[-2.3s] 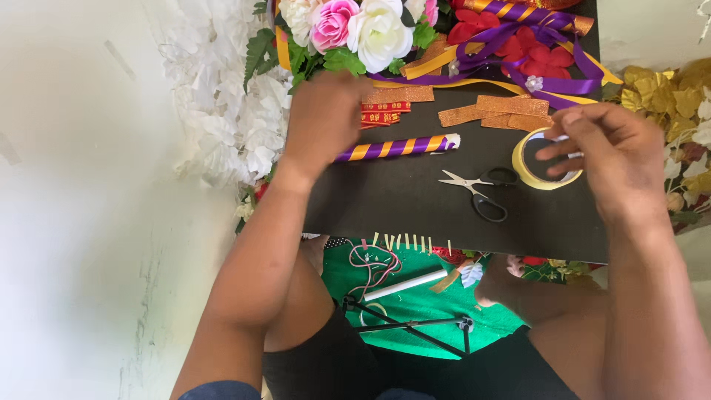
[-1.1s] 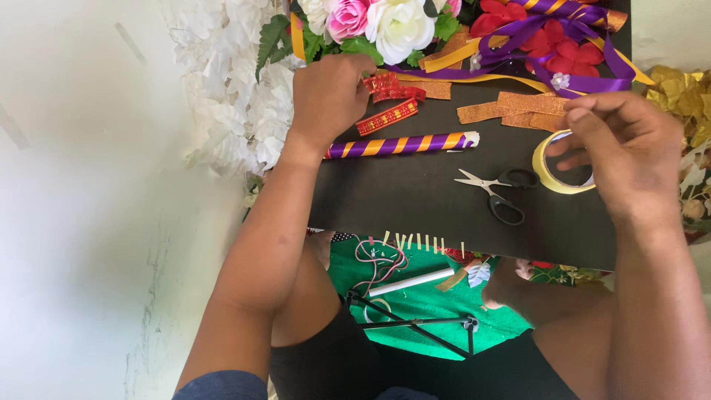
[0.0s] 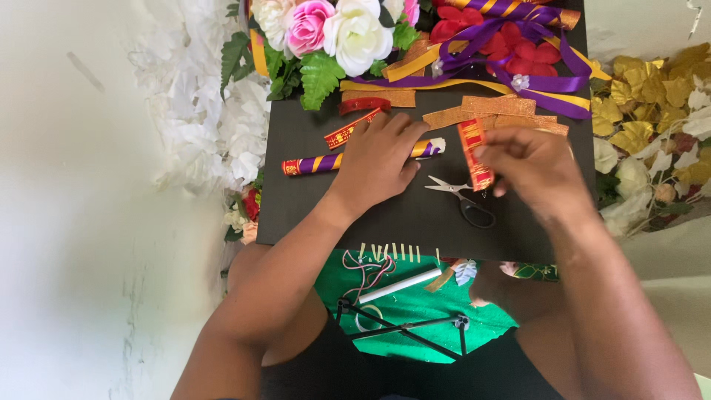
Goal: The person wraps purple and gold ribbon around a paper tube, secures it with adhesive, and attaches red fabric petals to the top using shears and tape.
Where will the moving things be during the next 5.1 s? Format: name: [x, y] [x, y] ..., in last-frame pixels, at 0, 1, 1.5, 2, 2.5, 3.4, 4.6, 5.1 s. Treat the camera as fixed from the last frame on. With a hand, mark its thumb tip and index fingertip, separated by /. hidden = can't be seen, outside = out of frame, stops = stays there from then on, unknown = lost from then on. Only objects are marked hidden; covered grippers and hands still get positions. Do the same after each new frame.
purple and gold striped tube: [358, 158] [368, 144] [367, 144] [384, 131] [403, 151] [403, 165] [438, 176] [415, 165]
red and gold patterned ribbon strip: [475, 154] [448, 146] [447, 143] [439, 115] [448, 145] [457, 165] [471, 169] [469, 148]
left hand: [415, 161]/[425, 128] [421, 139]/[445, 114] [421, 133]/[445, 114] [418, 126]/[445, 99] [425, 160]/[447, 130] [431, 181]/[454, 155] [436, 185]/[433, 152] [454, 183]/[452, 133]
right hand: [476, 153]/[477, 143] [450, 136]/[452, 136] [449, 134]/[450, 134] [446, 135]/[448, 127] [468, 139]/[465, 131] [480, 177]/[464, 150] [461, 197]/[468, 154] [457, 159]/[473, 134]

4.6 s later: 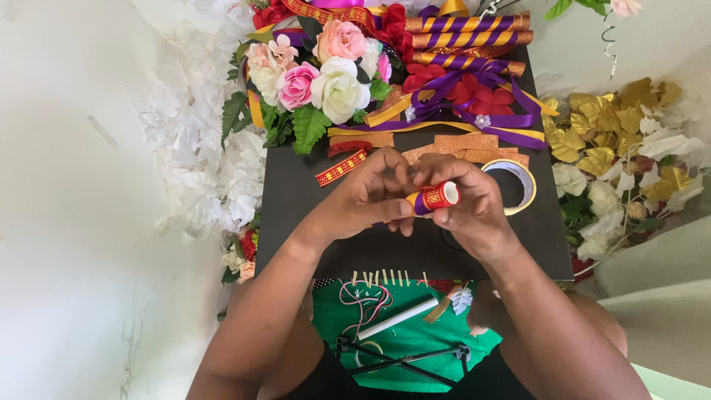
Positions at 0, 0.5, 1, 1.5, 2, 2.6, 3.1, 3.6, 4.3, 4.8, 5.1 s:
purple and gold striped tube: [411, 204] [391, 196] [369, 196] [344, 189] [342, 191] [339, 197] [332, 192] [339, 195] [337, 196] [349, 205] [350, 205]
red and gold patterned ribbon strip: [439, 197] [436, 179] [434, 187] [429, 187] [418, 186] [411, 183] [399, 180] [411, 184] [411, 190] [423, 213] [427, 217]
small strip of tape: [407, 278] [407, 278] [407, 278] [407, 278] [407, 278] [407, 278] [407, 278] [407, 278] [405, 278] [442, 208] [436, 206]
left hand: [410, 212]/[406, 184] [424, 209]/[418, 167] [416, 198]/[428, 176] [406, 193]/[417, 196] [399, 192]/[411, 175] [386, 195]/[403, 177] [375, 192]/[393, 178] [384, 195]/[406, 184] [386, 200]/[407, 188] [397, 217]/[418, 207] [399, 221]/[420, 212]
right hand: [431, 221]/[434, 184] [427, 189]/[440, 167] [424, 197]/[437, 177] [429, 201]/[431, 177] [422, 184]/[418, 176] [415, 178]/[406, 173] [432, 262]/[426, 257] [411, 276]/[413, 280] [406, 281]/[406, 279] [448, 210]/[449, 201] [437, 208]/[439, 199]

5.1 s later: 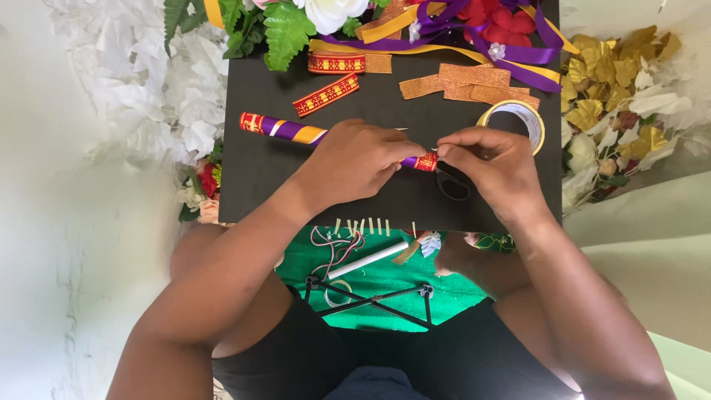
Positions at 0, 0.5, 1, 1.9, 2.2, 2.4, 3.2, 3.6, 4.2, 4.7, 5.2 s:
purple and gold striped tube: [338, 141] [331, 138] [330, 139] [332, 148] [335, 147] [337, 145] [347, 145] [370, 109] [375, 56] [297, 82] [262, 100]
red and gold patterned ribbon strip: [427, 162] [419, 159] [419, 153] [422, 143] [425, 140] [427, 145] [433, 133] [443, 62] outside outside [357, 81]
left hand: [394, 164]/[419, 156] [393, 161]/[419, 152] [397, 156]/[427, 140] [393, 151]/[420, 132] [396, 152]/[423, 131] [396, 157]/[423, 132] [395, 153]/[417, 96] [414, 109]/[413, 17] [407, 46]/outside [316, 17]/outside [322, 97]/[351, 73]
right hand: [438, 152]/[441, 142] [430, 154]/[430, 148] [426, 152]/[428, 147] [428, 142]/[426, 152] [430, 146]/[423, 144] [432, 148]/[432, 141] [428, 164]/[474, 85] [371, 177]/[382, 119] [346, 143]/[361, 102] [379, 105]/[396, 67] [565, 16]/[536, 15]

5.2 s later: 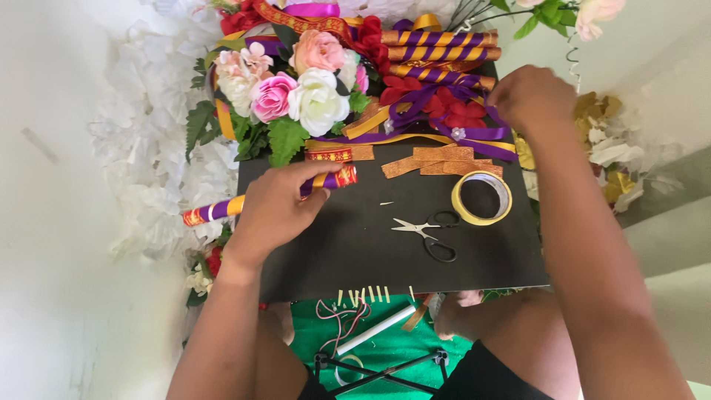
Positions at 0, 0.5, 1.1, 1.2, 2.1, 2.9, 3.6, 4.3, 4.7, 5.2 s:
purple and gold striped tube: [270, 197] [289, 224] [297, 219] stops
red and gold patterned ribbon strip: [347, 176] [362, 215] [365, 222] stops
red fabric petals: [400, 89] [400, 89] [400, 89] [400, 89] [402, 88] [414, 58] [412, 348] [382, 330] [384, 311] [392, 319]
small white flower: [458, 133] [457, 112] [457, 86] [468, 99] [523, 172] [501, 183] [516, 271] [430, 394] [416, 377] [417, 383]
left hand: [319, 189]/[341, 168] [338, 222]/[360, 209] [343, 223]/[365, 217] [347, 219]/[364, 212] [377, 101]/[388, 114] [402, 58]/[405, 61] [398, 348]/[406, 357] [368, 344]/[375, 324] [377, 333]/[371, 306] [389, 349]/[385, 311]
right hand: [507, 105]/[485, 106] [463, 131]/[455, 133] [463, 80]/[463, 80] [475, 96]/[478, 90] [523, 172]/[519, 169] [507, 182]/[507, 180] [516, 266]/[513, 257] outside/[430, 383] [418, 375]/[419, 361] [417, 384]/[417, 372]

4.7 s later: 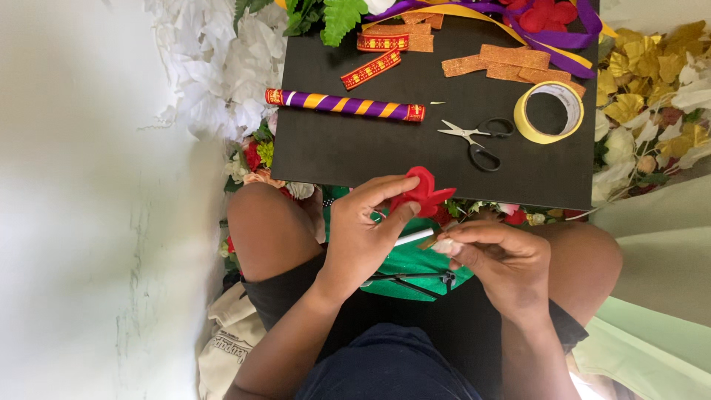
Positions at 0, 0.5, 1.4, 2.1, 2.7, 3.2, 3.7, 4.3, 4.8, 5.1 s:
purple and gold striped tube: [345, 106] [345, 106] [345, 106] [345, 106] [345, 106] [345, 106] [345, 106] [345, 104] [347, 109] [357, 141]
red and gold patterned ribbon strip: [416, 113] [416, 113] [416, 113] [416, 113] [416, 113] [416, 113] [416, 113] [414, 112] [409, 118] [432, 163]
red fabric petals: [422, 193] [430, 200] [433, 205] [440, 210] [443, 219] [453, 215] [460, 212] [511, 201] [478, 188] [462, 191]
small white flower: [446, 247] [447, 248] [461, 260] [450, 237] [447, 228] hidden hidden hidden hidden hidden
left hand: [416, 203]/[416, 175] [426, 218]/[430, 179] [420, 223]/[436, 189] [426, 227]/[444, 197] [436, 230]/[457, 204] [453, 225]/[457, 218] [457, 218]/[463, 222] [387, 135]/[403, 98] [393, 119]/[402, 104] [417, 156]/[425, 145]
right hand: [447, 248]/[451, 234] [445, 251]/[449, 240] [464, 260]/[468, 249] [449, 239]/[453, 229] [449, 226]/[456, 216] [447, 221]/[451, 209] [446, 217]/[453, 208] [524, 185]/[525, 194] [490, 185]/[498, 172] [464, 185]/[470, 173]

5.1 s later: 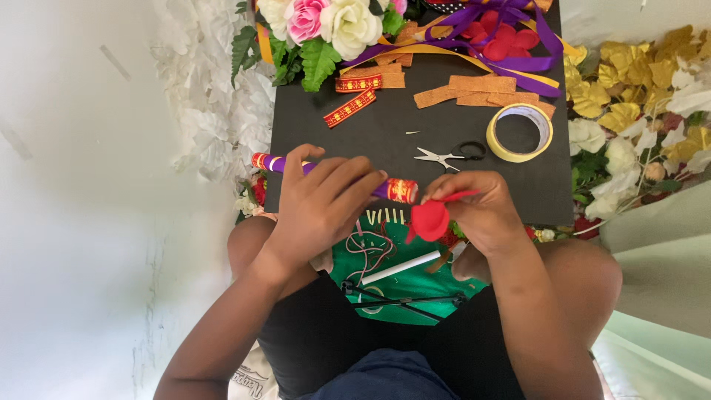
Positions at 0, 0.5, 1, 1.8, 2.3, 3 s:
purple and gold striped tube: [333, 176] [325, 183] [323, 183] [367, 180] [401, 153] [459, 98]
red and gold patterned ribbon strip: [402, 191] [403, 210] [410, 215] [359, 114] [381, 73] [420, 5]
red fabric petals: [433, 216] [437, 214] [438, 219] [355, 60] [371, 15] outside
left hand: [376, 188]/[381, 178] [374, 196]/[388, 194] [381, 198]/[396, 200] [371, 153]/[366, 108] [397, 126]/[395, 82] [265, 141]/[288, 115]
right hand: [433, 210]/[437, 198] [422, 219]/[428, 200] [423, 219]/[433, 181] [415, 238]/[411, 145] [382, 210]/[392, 163] [468, 132]/[470, 117]

